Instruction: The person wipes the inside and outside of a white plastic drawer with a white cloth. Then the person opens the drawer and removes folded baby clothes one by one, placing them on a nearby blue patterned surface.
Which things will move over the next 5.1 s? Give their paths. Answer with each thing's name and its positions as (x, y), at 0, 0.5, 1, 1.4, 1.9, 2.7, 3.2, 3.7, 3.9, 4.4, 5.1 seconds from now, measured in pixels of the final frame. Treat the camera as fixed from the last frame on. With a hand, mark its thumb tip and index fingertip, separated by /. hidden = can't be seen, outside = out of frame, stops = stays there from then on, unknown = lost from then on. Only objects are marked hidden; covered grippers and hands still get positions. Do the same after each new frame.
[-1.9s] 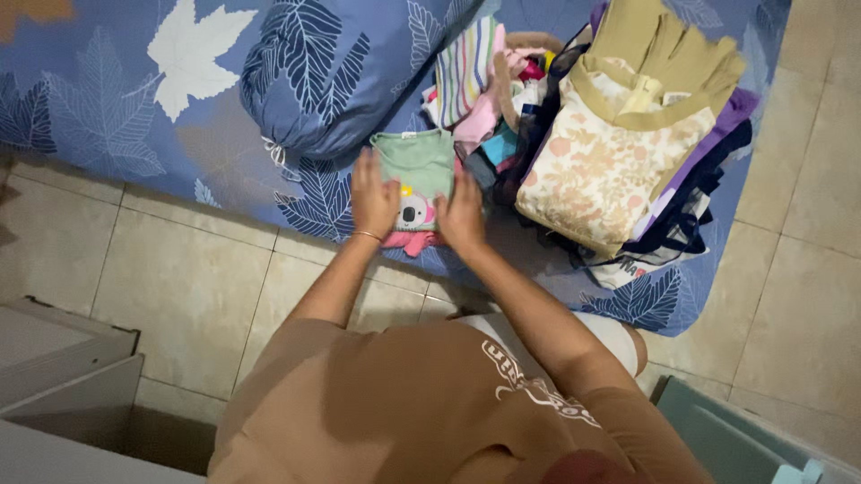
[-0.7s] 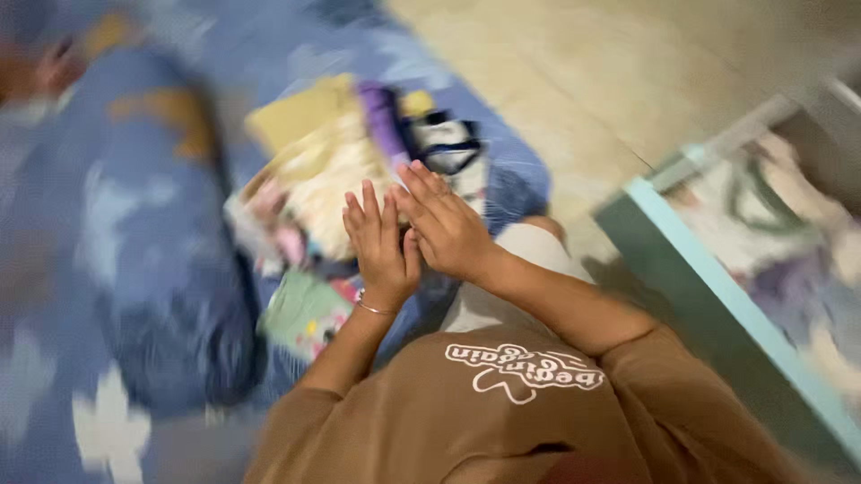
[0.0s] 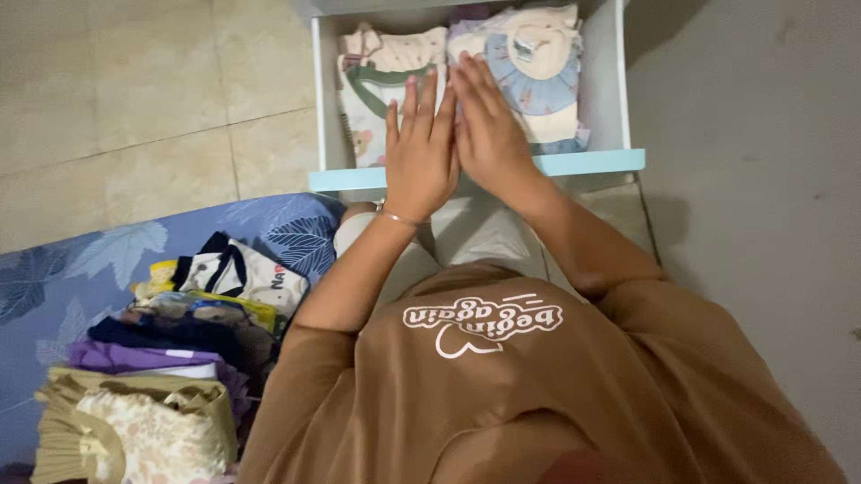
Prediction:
blue and cream ruffled baby dress: (535, 78) (526, 78) (530, 86) (515, 30) (518, 69) (354, 159) (190, 345) outside outside outside outside
left hand: (455, 132)/(448, 84) (497, 139)/(475, 138) (508, 118)/(504, 121) (474, 70)/(507, 77) (449, 31)/(486, 13) (236, 164)/(268, 126) (75, 449)/(79, 381) outside outside outside (236, 389)/(165, 372)
right hand: (464, 116)/(458, 69) (503, 165)/(504, 88) (523, 168)/(511, 84) (550, 66)/(521, 26) (681, 14)/outside (379, 85)/(327, 84) (181, 259)/(139, 285) outside outside (277, 477)/(274, 470) (241, 369)/(194, 350)

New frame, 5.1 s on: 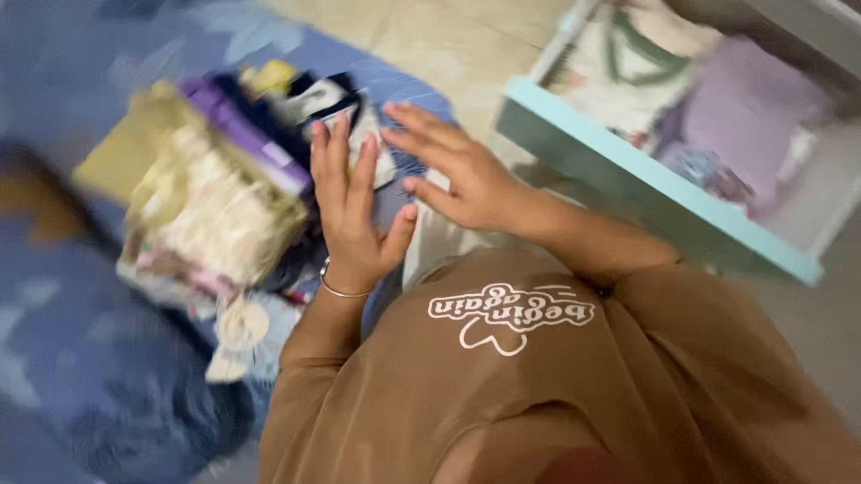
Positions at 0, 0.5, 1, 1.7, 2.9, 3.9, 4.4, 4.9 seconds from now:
lilac shirt with two bears: (743, 124) (743, 124) (741, 119) (748, 102) (760, 105) (281, 238) (286, 330) (273, 328)
left hand: (412, 199)/(371, 135) (712, 133)/(756, 58) (744, 120)/(781, 70) (756, 43)/(794, 95) (755, 26)/(806, 43) (207, 314)/(222, 263) (241, 364)/(245, 343) (230, 347)/(199, 355)
right hand: (409, 184)/(387, 134) (743, 131)/(783, 79) (707, 192)/(729, 115) (818, 156)/(819, 106) outside (301, 181)/(278, 202) (295, 307)/(281, 304) (312, 283)/(305, 284)

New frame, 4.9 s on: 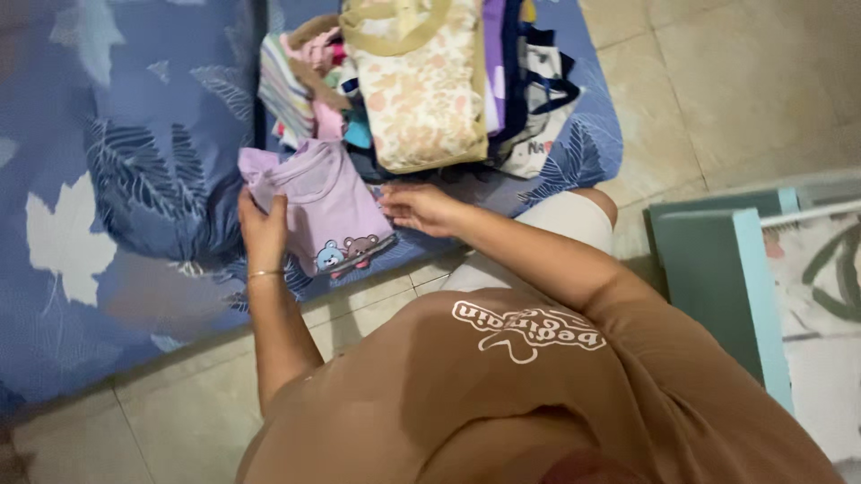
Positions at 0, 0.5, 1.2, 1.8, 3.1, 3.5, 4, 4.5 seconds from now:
lilac shirt with two bears: (323, 204) (314, 162) stops
white baby shirt with green collar: (817, 280) (817, 280) outside outside outside outside (546, 118) (298, 165)
left hand: (286, 193)/(253, 178) (717, 192)/(775, 100) (835, 229)/outside (856, 262)/outside outside outside (460, 113)/(457, 64) (268, 181)/(254, 158)
right hand: (389, 195)/(379, 191) (846, 190)/(817, 146) (837, 259)/(820, 264) outside outside outside (568, 65)/(514, 56) (333, 133)/(313, 151)

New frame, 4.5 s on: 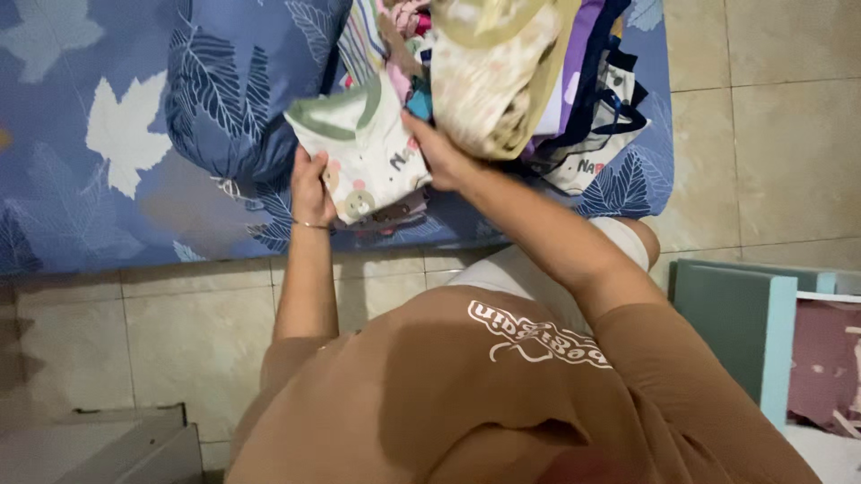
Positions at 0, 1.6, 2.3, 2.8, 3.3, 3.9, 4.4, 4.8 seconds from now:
floral baby top with khaki trim: (491, 74) hidden (477, 0) (488, 12) (487, 2) (476, 15) stops
right hand: (401, 121)/(377, 134) (463, 174)/(453, 185) outside (499, 101)/(525, 27) (516, 83)/(545, 15) (532, 63)/outside (829, 334)/outside outside

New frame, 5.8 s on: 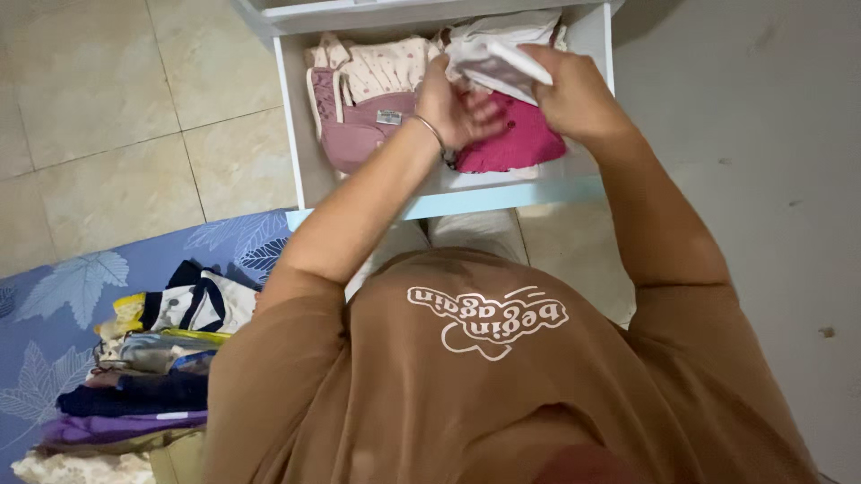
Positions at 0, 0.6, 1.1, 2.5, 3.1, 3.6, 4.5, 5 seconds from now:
white HAPPY BEAR shirt: (495, 65) (478, 79) (441, 125) outside outside outside stops
mauve and cream baby romper: (370, 114) (370, 114) (370, 114) (370, 114) (370, 114) (370, 114) (352, 166) (342, 147)
left hand: (451, 51)/(486, 70) (408, 50)/(482, 42) (324, 94)/(389, 61) outside outside outside (342, 190)/(338, 164) (318, 160)/(320, 157)
right hand: (533, 88)/(509, 50) (627, 77)/(590, 48) (575, 72)/(490, 57) outside outside (197, 479)/(201, 465) (372, 197)/(349, 160) (365, 169)/(344, 140)

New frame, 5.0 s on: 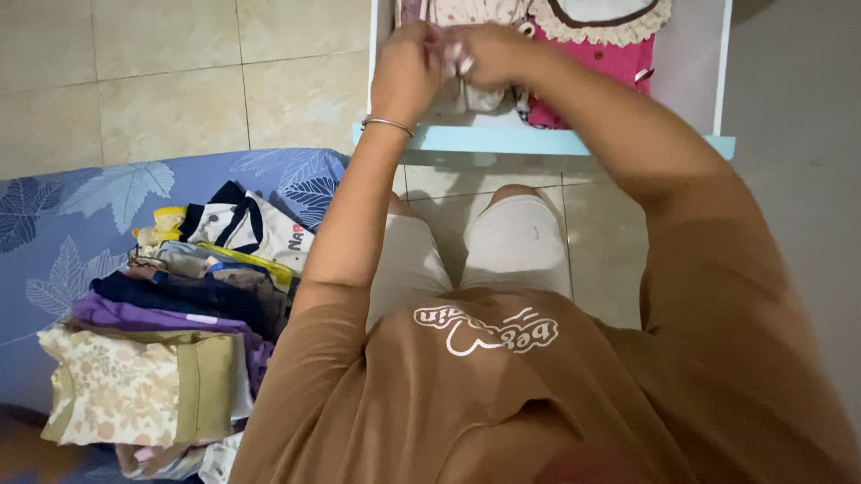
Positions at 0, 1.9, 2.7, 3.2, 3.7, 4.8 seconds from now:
mauve and cream baby romper: (451, 47) (485, 33) (324, 146) outside outside outside
left hand: (431, 50)/(432, 48) (402, 22)/outside (217, 147)/(275, 97) outside outside outside
right hand: (470, 77)/(452, 42) outside (403, 51)/(355, 45) (108, 376)/(90, 395) outside outside

